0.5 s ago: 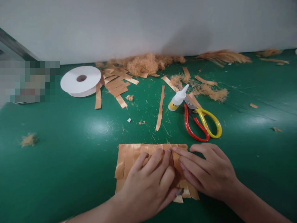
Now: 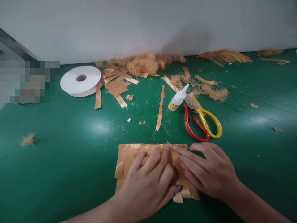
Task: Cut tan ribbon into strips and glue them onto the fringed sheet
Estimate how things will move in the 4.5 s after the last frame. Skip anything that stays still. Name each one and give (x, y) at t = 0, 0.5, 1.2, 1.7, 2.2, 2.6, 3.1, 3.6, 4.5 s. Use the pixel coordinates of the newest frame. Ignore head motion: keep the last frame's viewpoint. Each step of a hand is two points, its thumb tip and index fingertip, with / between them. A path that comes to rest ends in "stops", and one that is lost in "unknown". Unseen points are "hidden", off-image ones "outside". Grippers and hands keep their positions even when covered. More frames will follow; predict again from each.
right hand: (183, 160)/(177, 158) (184, 160)/(179, 158) (184, 160)/(179, 156) (187, 160)/(183, 157) (192, 160)/(185, 158) (192, 160)/(186, 159) (192, 160)/(186, 159) (196, 159)/(189, 159) (212, 143)/(205, 146)

